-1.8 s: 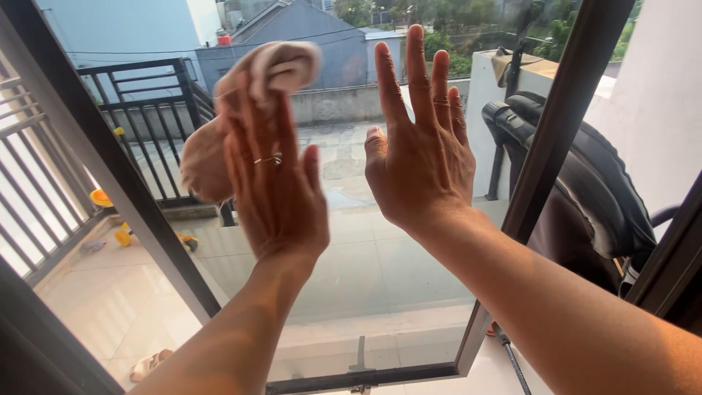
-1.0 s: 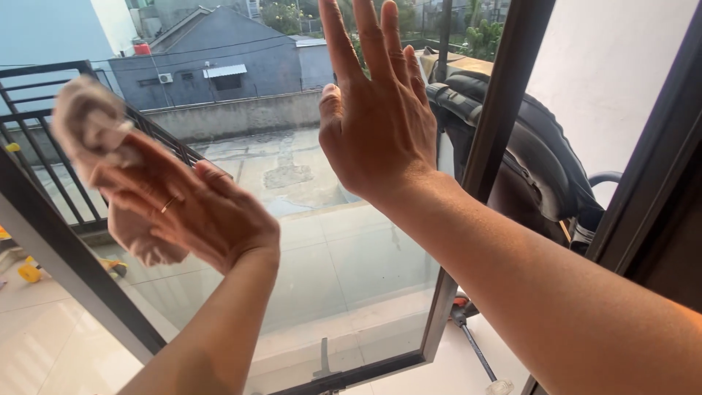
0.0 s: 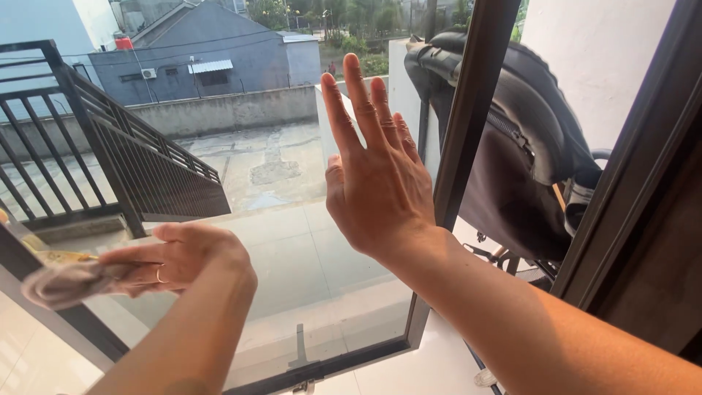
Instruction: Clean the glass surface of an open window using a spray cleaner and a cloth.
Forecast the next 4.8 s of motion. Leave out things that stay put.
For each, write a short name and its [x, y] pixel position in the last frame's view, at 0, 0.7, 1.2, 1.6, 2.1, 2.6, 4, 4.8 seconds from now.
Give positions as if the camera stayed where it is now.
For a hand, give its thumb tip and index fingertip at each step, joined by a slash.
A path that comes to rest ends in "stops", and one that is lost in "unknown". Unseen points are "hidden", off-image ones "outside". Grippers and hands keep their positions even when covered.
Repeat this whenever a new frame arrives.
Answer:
pink cloth: [75, 282] [275, 226] [176, 243] [101, 166] [239, 40] outside outside outside
dark-framed glass window: [258, 154] [251, 173] [252, 169] [245, 172] [227, 142] [218, 100] [238, 69] [226, 55]
left hand: [155, 232]/[104, 259] [173, 215]/[117, 229] [221, 156]/[160, 153] [205, 165]/[132, 150] [299, 130]/[285, 41] [303, 66]/outside [320, 76]/outside [251, 68]/outside
right hand: [345, 163]/[327, 75] [354, 195]/[361, 124] [360, 196]/[357, 122] [360, 193]/[364, 119] [365, 175]/[377, 109] [443, 93]/[450, 53] [443, 58]/outside [383, 56]/outside

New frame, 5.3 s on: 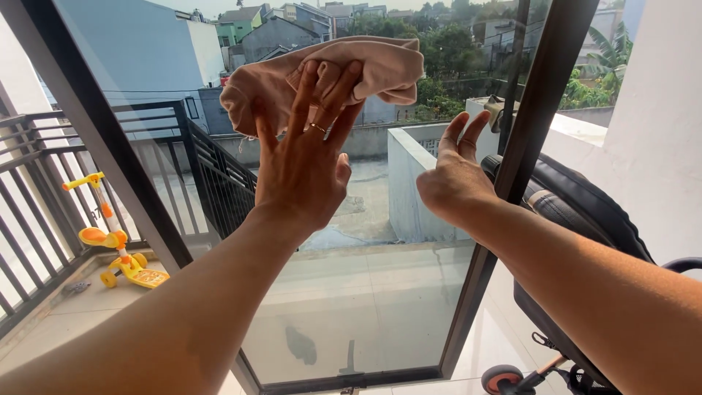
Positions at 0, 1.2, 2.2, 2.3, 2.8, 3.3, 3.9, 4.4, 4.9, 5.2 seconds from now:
pink cloth: [324, 81] [196, 227] [276, 171] [326, 164] [336, 132] [284, 163] [308, 218] [308, 251] [315, 277] [321, 285]
dark-framed glass window: [335, 170] [327, 187] [332, 187] [329, 187] [326, 186] [316, 191] [331, 202] [339, 225] [345, 252] [345, 257]
left hand: [341, 160]/[360, 90] [219, 172]/[217, 197] [322, 200]/[286, 157] [358, 215]/[356, 163] [349, 196]/[380, 150] [313, 229]/[327, 178] [304, 289]/[346, 241] [312, 309]/[341, 268] [324, 331]/[348, 289] [329, 335]/[347, 298]
right hand: [444, 188]/[468, 111] [442, 197]/[469, 117] [458, 205]/[484, 117] [461, 207]/[482, 115] [470, 220]/[470, 113] [462, 223]/[470, 119] [475, 226]/[482, 121] [456, 203]/[457, 142] [436, 257]/[426, 210] [428, 306]/[413, 260]

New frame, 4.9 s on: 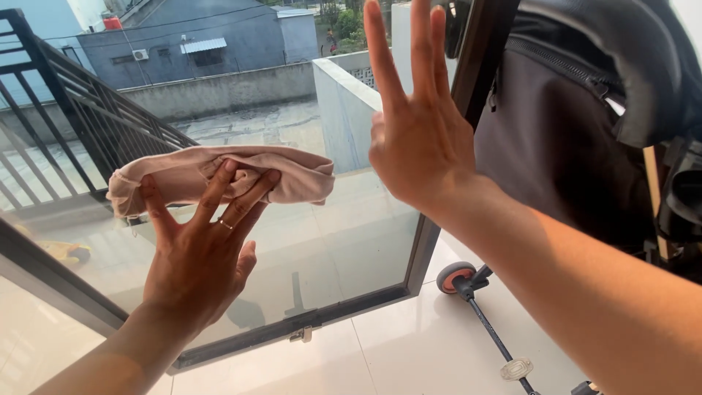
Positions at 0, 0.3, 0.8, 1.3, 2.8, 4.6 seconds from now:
pink cloth: [223, 178] [238, 192] [247, 221] [257, 241] outside outside
dark-framed glass window: [252, 115] [261, 135] [273, 150] [301, 154] outside outside
left hand: [254, 251]/[276, 187] [264, 256]/[280, 203] [262, 286]/[291, 227] [253, 303]/[272, 258] [177, 96]/outside outside
right hand: [393, 111]/[373, 7] [389, 191]/[362, 125] [389, 195]/[363, 130] [406, 182]/[378, 115] [400, 62]/[404, 84] outside

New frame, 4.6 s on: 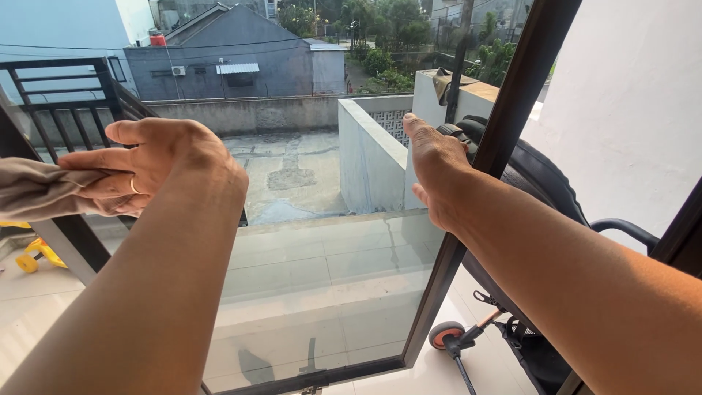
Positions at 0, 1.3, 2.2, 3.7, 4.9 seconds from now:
pink cloth: [44, 189] [383, 98] [433, 147] [424, 195] [426, 187]
dark-framed glass window: [283, 156] [301, 174] [308, 182] [298, 207] [299, 204]
left hand: [132, 279]/[98, 210] [412, 156]/[415, 88] [412, 216]/[458, 174] [393, 253]/[437, 218] [393, 249]/[440, 207]
right hand: [411, 122]/[422, 138] [469, 153]/[471, 118] [476, 221]/[461, 182] [426, 287]/[438, 242] [427, 265]/[457, 209]

